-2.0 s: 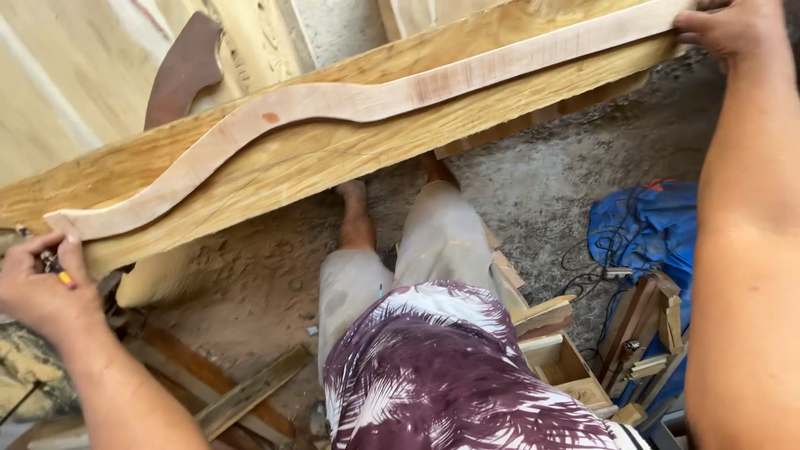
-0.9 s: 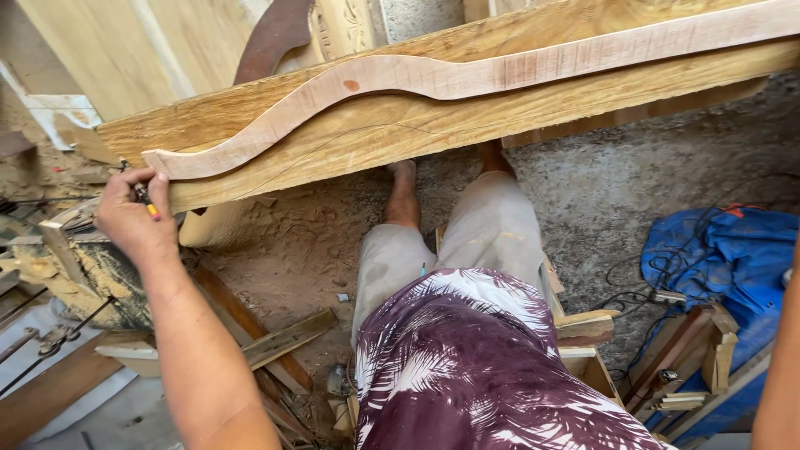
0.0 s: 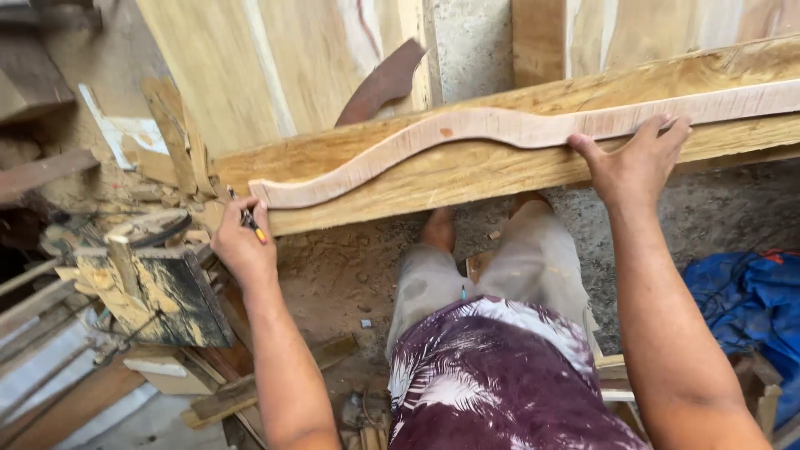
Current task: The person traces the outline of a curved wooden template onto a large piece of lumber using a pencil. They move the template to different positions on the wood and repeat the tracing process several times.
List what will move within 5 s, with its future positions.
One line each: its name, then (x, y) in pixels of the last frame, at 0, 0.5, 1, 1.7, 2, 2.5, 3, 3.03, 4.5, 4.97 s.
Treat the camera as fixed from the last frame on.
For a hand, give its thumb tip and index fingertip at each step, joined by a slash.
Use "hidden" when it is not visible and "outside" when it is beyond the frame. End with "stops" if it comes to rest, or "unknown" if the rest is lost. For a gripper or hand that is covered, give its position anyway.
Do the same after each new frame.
long pale curved wooden template: (544, 130) (540, 128) (748, 107) (584, 128) (536, 128) (537, 133) (549, 129) (549, 130) (488, 134) (474, 137)
black and yellow pencil: (248, 217) outside outside (613, 99) (521, 91) (424, 95) (295, 183) (284, 192) (251, 182) (210, 165)
left hand: (260, 199)/(251, 197) outside outside (632, 108)/(629, 101) (539, 103)/(538, 101) (440, 101)/(447, 95) (311, 178)/(313, 166) (299, 185)/(300, 172) (262, 185)/(266, 178) (228, 181)/(236, 176)
right hand: (573, 135)/(672, 113) (619, 120)/(682, 109) (613, 125)/(691, 110) (562, 139)/(659, 117) (566, 131)/(670, 112) (570, 142)/(670, 117) (575, 135)/(616, 120) (574, 134)/(610, 113) (350, 211)/(353, 173) (351, 208)/(357, 176)

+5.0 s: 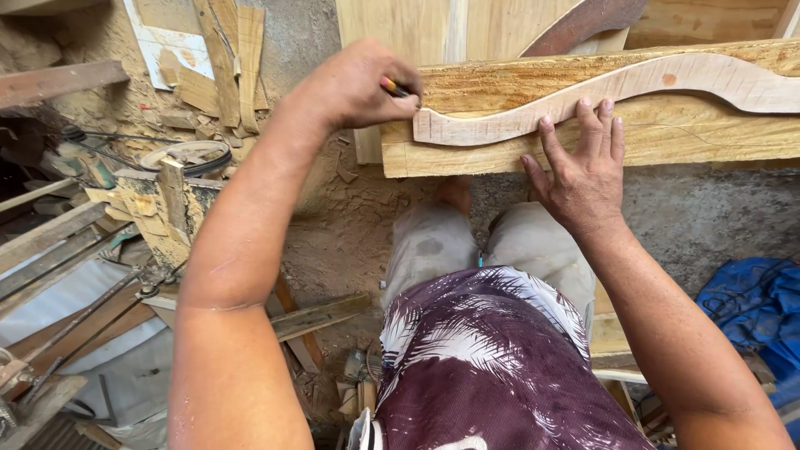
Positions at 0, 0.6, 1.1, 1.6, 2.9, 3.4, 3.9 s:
long pale curved wooden template: (762, 93) (750, 91) (756, 93) (721, 125) (754, 102) (766, 91) (756, 91)
black and yellow pencil: (396, 89) (413, 106) (381, 149) (395, 208) (686, 145) (712, 154) (688, 132)
left hand: (414, 111)/(420, 106) (429, 118)/(434, 112) (396, 140)/(397, 131) (401, 189)/(390, 178) (670, 132)/(654, 125) (723, 143)/(716, 132) (709, 124)/(707, 109)
right hand: (524, 163)/(545, 127) (526, 158)/(545, 126) (530, 153)/(546, 122) (565, 147)/(542, 123) (581, 77)/(534, 102) (758, 107)/(695, 81) (753, 111)/(698, 79)

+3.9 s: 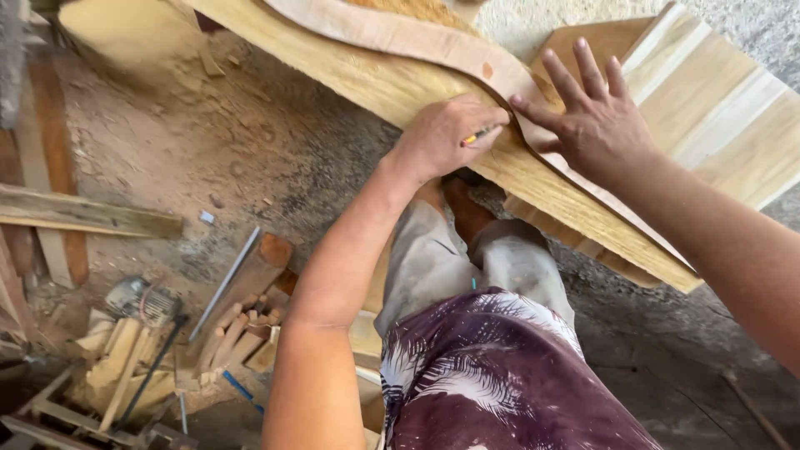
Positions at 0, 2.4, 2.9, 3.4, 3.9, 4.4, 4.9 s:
long pale curved wooden template: (540, 131) hidden hidden (639, 198) (667, 192) (688, 192) (638, 174)
black and yellow pencil: (481, 132) (623, 272) (675, 271) (728, 324) (710, 334) (760, 264) (760, 275)
left hand: (497, 131)/(501, 119) (630, 260)/(623, 248) (683, 267)/(679, 257) (732, 320)/(736, 312) (728, 326)/(724, 312) (753, 282)/(743, 261) (768, 281)/(757, 269)

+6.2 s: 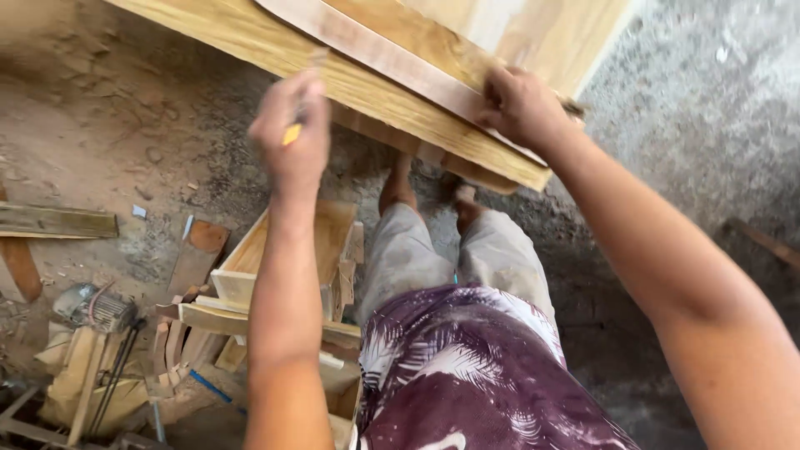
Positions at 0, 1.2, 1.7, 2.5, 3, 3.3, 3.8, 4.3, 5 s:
long pale curved wooden template: (344, 35) outside outside stops
wide golden lumber plank: (338, 77) (338, 77) outside hidden hidden hidden outside outside outside
black and yellow pencil: (302, 106) (327, 311) (154, 162) (165, 281) outside outside outside outside hidden
left hand: (331, 96)/(330, 88) (321, 298)/(329, 302) (153, 150)/(155, 145) (168, 281)/(176, 277) (46, 303)/(71, 304) outside outside outside outside
right hand: (476, 124)/(488, 102) (529, 68)/(566, 14) outside unknown

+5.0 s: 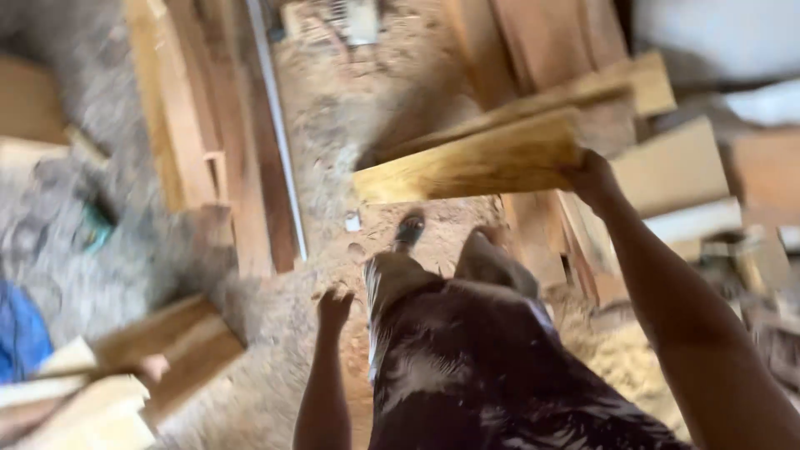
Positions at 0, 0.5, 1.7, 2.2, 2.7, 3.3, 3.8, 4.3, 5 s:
wide golden lumber plank: (475, 162) (475, 155) (437, 147) stops
black and yellow pencil: hidden hidden (115, 292) hidden hidden outside outside outside outside
narrower lumber plank with dark streak: (152, 106) (152, 106) (152, 106) (152, 106) (179, 186) (6, 146) (21, 175) (31, 287) (103, 439)
left hand: (352, 291)/(335, 285) (416, 413)/(416, 402) (133, 265)/(130, 275) (153, 219)/(154, 217) (164, 203)/(151, 202) outside outside outside outside
right hand: (556, 167)/(560, 161) (500, 183)/(519, 164) (276, 152)/(282, 151) (145, 177)/(161, 183) (150, 178)/(177, 182) (52, 189)/(65, 200) (101, 192)/(95, 200) (42, 201)/(48, 216) outside

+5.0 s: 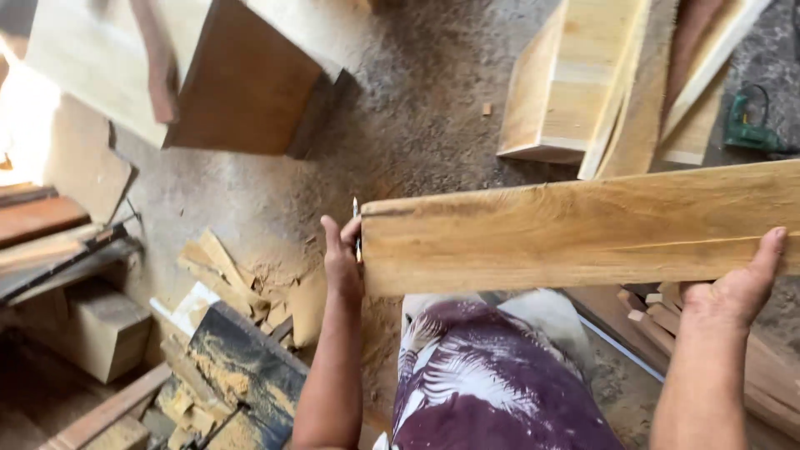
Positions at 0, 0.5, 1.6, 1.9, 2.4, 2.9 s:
black and yellow pencil: (358, 230) (258, 232) (161, 66) (113, 74) (104, 10) hidden
narrower lumber plank with dark streak: (588, 231) (486, 114) outside outside outside outside
dark brown curved wooden template: (152, 44) (152, 44) (152, 44) (152, 44) (153, 9) outside
left hand: (328, 223)/(379, 214) (274, 230)/(291, 233) (161, 49)/(181, 64) (137, 44)/(150, 59) (157, 21)/(128, 20) outside
right hand: (784, 237)/(759, 215) (598, 49)/(601, 40) outside outside outside outside

